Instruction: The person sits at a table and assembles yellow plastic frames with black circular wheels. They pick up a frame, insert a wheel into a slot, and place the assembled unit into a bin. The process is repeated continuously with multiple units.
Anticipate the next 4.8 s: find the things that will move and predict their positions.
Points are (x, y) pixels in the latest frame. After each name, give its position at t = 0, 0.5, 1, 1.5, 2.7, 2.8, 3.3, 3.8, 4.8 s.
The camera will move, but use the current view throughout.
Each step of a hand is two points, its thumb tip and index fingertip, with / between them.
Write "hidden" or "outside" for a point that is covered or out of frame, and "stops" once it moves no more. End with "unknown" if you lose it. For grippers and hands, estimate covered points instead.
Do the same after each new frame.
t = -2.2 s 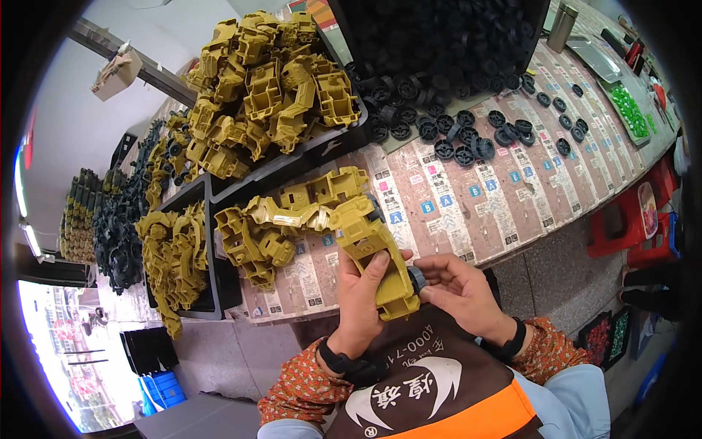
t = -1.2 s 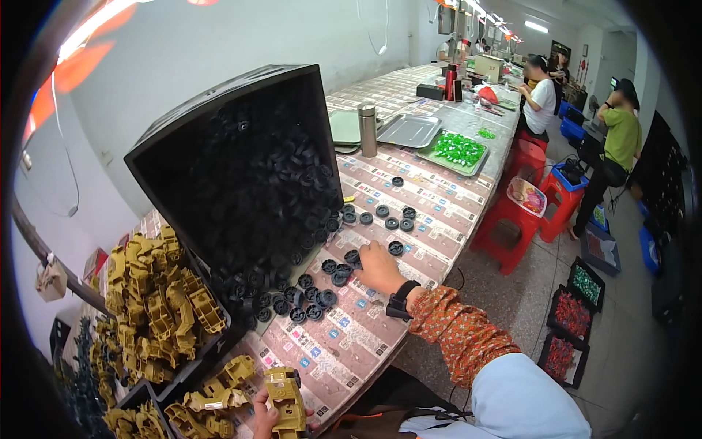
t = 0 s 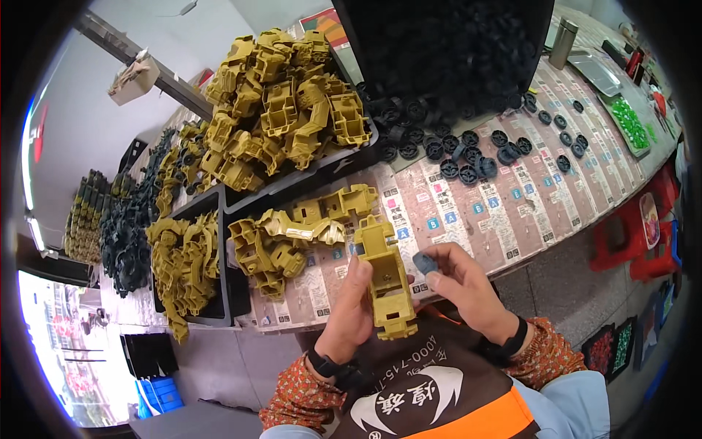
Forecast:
yellow plastic toy car frame: (385, 278) (402, 292) (407, 300) (410, 298) (365, 259) (366, 258) (363, 260) (235, 225) hidden
black plastic wheel: (424, 262) (422, 257) (429, 263) hidden (357, 220) (358, 218) hidden hidden hidden
black plastic wheel: hidden hidden hidden hidden (440, 252) (419, 277) (354, 265) (285, 249) hidden
left hand: (362, 263)/(387, 254) (403, 282)/(397, 260) (410, 290)/(405, 268) (415, 291)/(395, 261) (370, 255)/(374, 247) (373, 254)/(376, 246) (386, 265)/(358, 246) (226, 207)/(243, 206) (303, 252)/(310, 221)
right hand: (428, 278)/(421, 257) (426, 269)/(412, 256) (431, 275)/(417, 266) (436, 289)/(426, 260) (446, 268)/(437, 235) (429, 295)/(417, 261) (424, 310)/(402, 272) (435, 266)/(409, 247) (490, 232)/(476, 223)

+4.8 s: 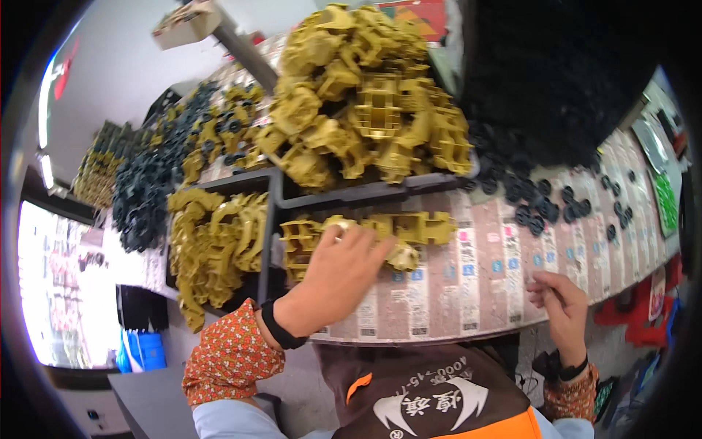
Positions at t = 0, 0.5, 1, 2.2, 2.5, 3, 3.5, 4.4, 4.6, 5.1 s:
yellow plastic toy car frame: (371, 241) (443, 279) (446, 311) (460, 339) (461, 339) (440, 316) (419, 297) (433, 300) stops
black plastic wheel: hidden (535, 223) (529, 256) (485, 300) (478, 303) (450, 269) (416, 244) (428, 248) (426, 249) (431, 251)
black plastic wheel: hidden hidden hidden hidden hidden hidden (503, 261) (462, 310) stops
left hand: (364, 269)/(382, 240) (432, 309)/(418, 272) (446, 303)/(450, 276) (472, 330)/(458, 300) (474, 329)/(465, 299) (439, 304)/(442, 289) (412, 282)/(420, 269) (436, 289)/(421, 270) stops
right hand: (546, 288)/(537, 276) (539, 234)/(545, 215) (527, 267)/(537, 251) (485, 319)/(486, 289) (491, 329)/(484, 289) (530, 237)/(529, 219) (507, 269)/(505, 244) (470, 323)/(466, 300) (470, 321)/(467, 299) (469, 324)/(467, 307)

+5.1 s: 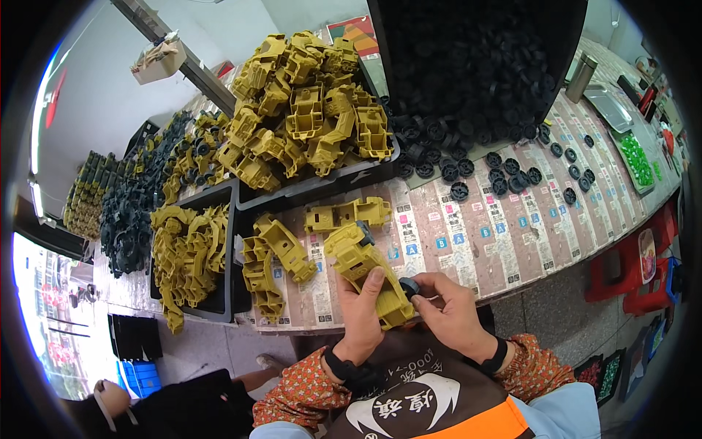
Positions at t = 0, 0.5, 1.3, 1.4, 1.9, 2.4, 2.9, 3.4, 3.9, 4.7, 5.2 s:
yellow plastic toy car frame: (370, 274) (401, 267) (399, 261) (394, 268) (377, 279) (397, 292) (395, 302) (406, 307) (375, 296) (399, 312) (383, 297)
black plastic wheel: (365, 232) (361, 245) (355, 265) (354, 268) (348, 253) (374, 264) (381, 274) (389, 284) hidden hidden hidden
black plastic wheel: (408, 289) (439, 299) (439, 296) (425, 305) (372, 324) (386, 339) hidden hidden hidden hidden hidden
black plastic wheel: hidden hidden hidden hidden (510, 166) (434, 248) (416, 264) (427, 281) (389, 263) (424, 283) (403, 262)
left hand: (375, 269)/(363, 255) (407, 276)/(389, 250) (358, 260)/(365, 229) (365, 263)/(371, 236) (362, 261)/(376, 245) (381, 271)/(389, 254) (373, 280)/(388, 263) (403, 291)/(391, 252) (356, 271)/(383, 273) (375, 285)/(417, 289) (362, 273)/(398, 281)
right hand: (417, 300)/(413, 283) (435, 307)/(428, 299) (458, 253)/(440, 253) (445, 265)/(429, 264) (505, 186)/(508, 172) (439, 251)/(434, 234) (420, 277)/(414, 258) (433, 295)/(424, 272) (546, 249)/(558, 223) (433, 294)/(427, 261) (463, 207)/(469, 196)

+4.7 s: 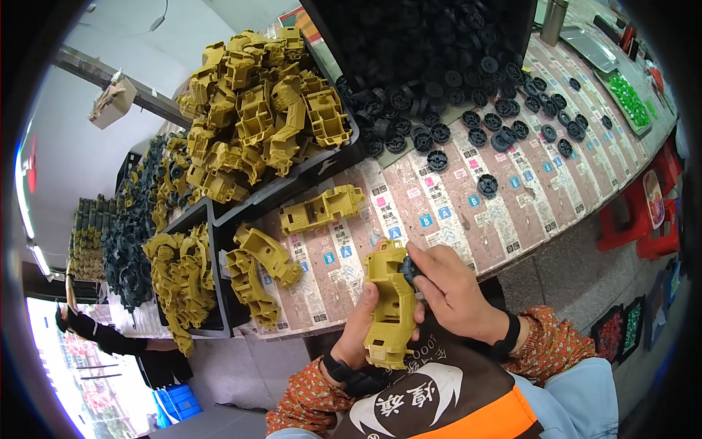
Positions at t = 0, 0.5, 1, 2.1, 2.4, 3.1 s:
yellow plastic toy car frame: (391, 304) (369, 292) (346, 275) (340, 270) (236, 250) hidden
black plastic wheel: (410, 271) (385, 251) (342, 235) hidden hidden hidden
black plastic wheel: (438, 160) (438, 160) (402, 250) hidden hidden hidden
left hand: (359, 280)/(408, 275) (340, 271)/(385, 271) (346, 263)/(344, 250) (346, 263)/(296, 236) (209, 224)/(231, 215) (140, 190)/(142, 185)
right hand: (423, 280)/(410, 247) (445, 178)/(450, 165) (410, 249)/(414, 234) (410, 321)/(383, 281) (414, 276)/(385, 259) (581, 86)/(586, 79)

